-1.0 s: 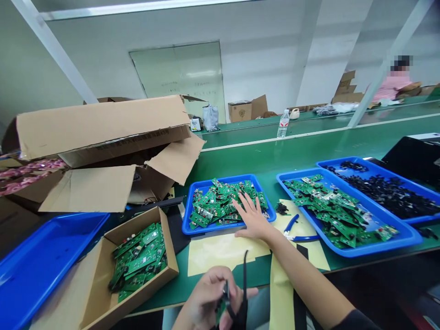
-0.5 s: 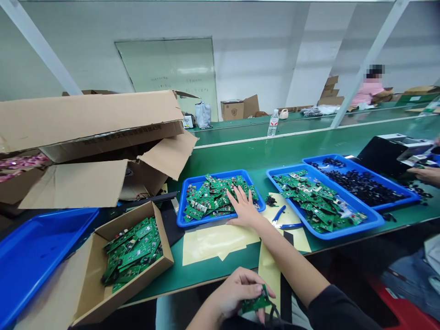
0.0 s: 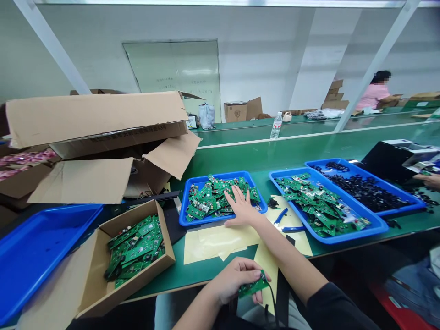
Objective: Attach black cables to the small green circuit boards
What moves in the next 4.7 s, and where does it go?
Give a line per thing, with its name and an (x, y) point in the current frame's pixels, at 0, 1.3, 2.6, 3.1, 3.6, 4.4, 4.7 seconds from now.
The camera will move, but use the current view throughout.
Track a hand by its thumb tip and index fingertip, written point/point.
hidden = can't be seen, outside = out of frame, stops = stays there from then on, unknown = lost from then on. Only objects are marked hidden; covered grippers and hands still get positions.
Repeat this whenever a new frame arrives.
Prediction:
small green circuit board: (252, 285) (148, 247) (209, 177) (214, 178) (212, 167) stops
thin flat black cable strip: (272, 298) (159, 275) hidden hidden (230, 163) (235, 153) (235, 153)
yellow backing sheet with black strips: (276, 275) (229, 242) (227, 208) stops
left hand: (264, 274)/(269, 285) (152, 230)/(177, 238) (210, 171)/(217, 180) (217, 174)/(218, 189) (212, 172)/(220, 158) (209, 172)/(213, 157) (208, 171)/(211, 155)
right hand: (226, 226)/(225, 192) (230, 244)/(226, 235) (224, 172)/(216, 171) (227, 175)/(215, 173) (232, 170)/(225, 160) (239, 178)/(225, 175) (237, 179)/(226, 176)

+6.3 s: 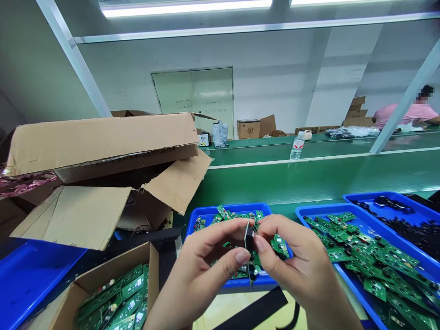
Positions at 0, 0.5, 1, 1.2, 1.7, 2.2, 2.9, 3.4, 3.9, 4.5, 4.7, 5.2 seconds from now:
small green circuit board: (247, 243) (240, 256) (243, 249) (245, 247) (243, 242) (242, 238) (244, 231) (246, 234) (247, 236) (248, 245) (250, 245) (253, 239)
thin flat black cable strip: (296, 313) (265, 289) (290, 296) (281, 271) (263, 225) (263, 226) (262, 246) (261, 262) (269, 277) (280, 295) (280, 292) (278, 282)
left hand: (250, 251)/(260, 223) (244, 234)/(261, 244) (248, 232)/(268, 237) (248, 231)/(257, 251) (246, 240)/(257, 252) (249, 253)/(251, 224) (238, 233)/(240, 214) (231, 237)/(245, 224) (231, 238)/(241, 225) (256, 265)/(252, 232) (255, 261)/(254, 227) (249, 247)/(256, 230)
right hand: (256, 241)/(259, 251) (253, 238)/(256, 250) (264, 235)/(260, 241) (266, 231)/(262, 234) (265, 236)/(264, 200) (267, 238)/(259, 238) (275, 258)/(263, 258) (256, 240)/(252, 249) (259, 245)/(262, 262) (255, 255)/(264, 262) (255, 251)/(264, 258) (254, 247)/(265, 252)

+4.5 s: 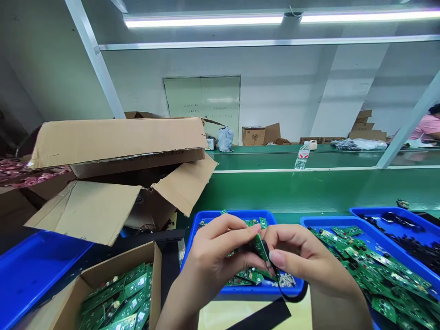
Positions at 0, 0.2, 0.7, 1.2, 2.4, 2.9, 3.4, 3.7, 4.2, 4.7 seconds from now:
small green circuit board: (260, 247) (261, 247) (264, 242) (255, 232) (254, 222) (259, 224) (274, 226) (279, 238) (269, 236) (276, 239)
thin flat black cable strip: (292, 298) (291, 295) (288, 286) (284, 207) (270, 204) (279, 175) (304, 167) (351, 186) (309, 177) (315, 177)
left hand: (267, 267)/(265, 234) (266, 264)/(266, 230) (259, 250)/(266, 234) (258, 242)/(267, 210) (253, 208)/(255, 234) (254, 212)/(258, 239) (272, 229)/(275, 227) (280, 255)/(276, 227) (272, 250)/(268, 216) (273, 251)/(273, 219)
right hand: (267, 257)/(274, 266) (267, 253)/(274, 262) (264, 251)/(275, 256) (275, 231)/(283, 206) (263, 223)/(269, 203) (270, 222)/(305, 181) (287, 225)/(342, 177) (300, 236)/(387, 182) (293, 239)/(348, 179) (298, 240)/(365, 177)

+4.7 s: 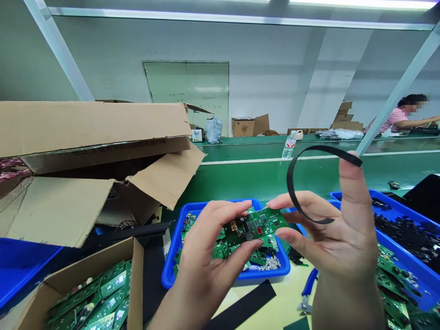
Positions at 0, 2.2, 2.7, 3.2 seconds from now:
thin flat black cable strip: (297, 158) hidden (266, 201) (264, 188)
right hand: (279, 227)/(349, 154) (306, 231)/(326, 214) (270, 240)/(278, 206) (264, 232)/(281, 194)

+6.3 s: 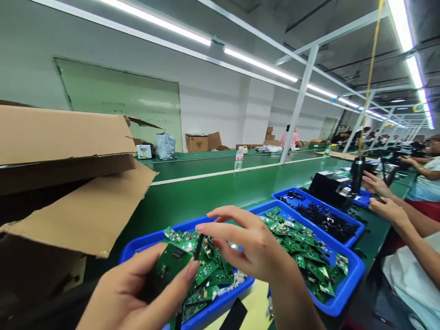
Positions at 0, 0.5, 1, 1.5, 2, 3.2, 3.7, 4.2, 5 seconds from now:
small green circuit board: hidden (167, 267) (182, 256) (184, 260) (204, 266) (208, 262) stops
thin flat black cable strip: (189, 280) (182, 315) (237, 295) (247, 321) outside stops
right hand: (221, 238)/(197, 231) (223, 234)/(214, 220) (216, 260)/(217, 274) (224, 274)/(235, 291) (218, 274)/(229, 297) (220, 272)/(233, 294) (221, 270)/(232, 291) (219, 273)/(235, 292) (221, 267)/(233, 288)

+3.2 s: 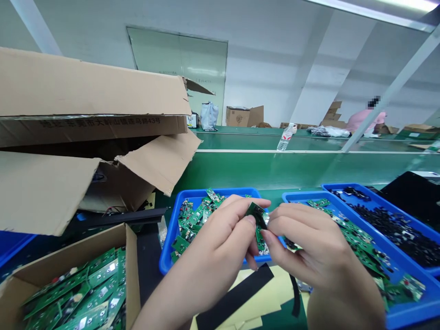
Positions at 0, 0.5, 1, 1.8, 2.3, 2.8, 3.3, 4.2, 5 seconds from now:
small green circuit board: (256, 218) (256, 217) (256, 217) (256, 216) (255, 219) (263, 223) (260, 221) (262, 213) (256, 215)
thin flat black cable strip: (294, 286) (295, 285) (294, 285) (296, 286) (302, 264) (280, 222) (271, 199) (270, 192) (276, 180)
left hand: (252, 216)/(270, 209) (255, 213)/(273, 210) (255, 213)/(272, 211) (256, 210)/(270, 206) (261, 206)/(274, 210) (268, 212)/(266, 248) (263, 210)/(256, 246) (259, 218)/(274, 200) (258, 217)/(265, 202)
right hand: (268, 230)/(279, 252) (269, 229)/(278, 249) (267, 230)/(281, 251) (269, 226)/(279, 247) (277, 214)/(283, 228) (281, 206)/(281, 207) (280, 210)/(275, 194) (272, 209)/(267, 214) (274, 211)/(268, 224)

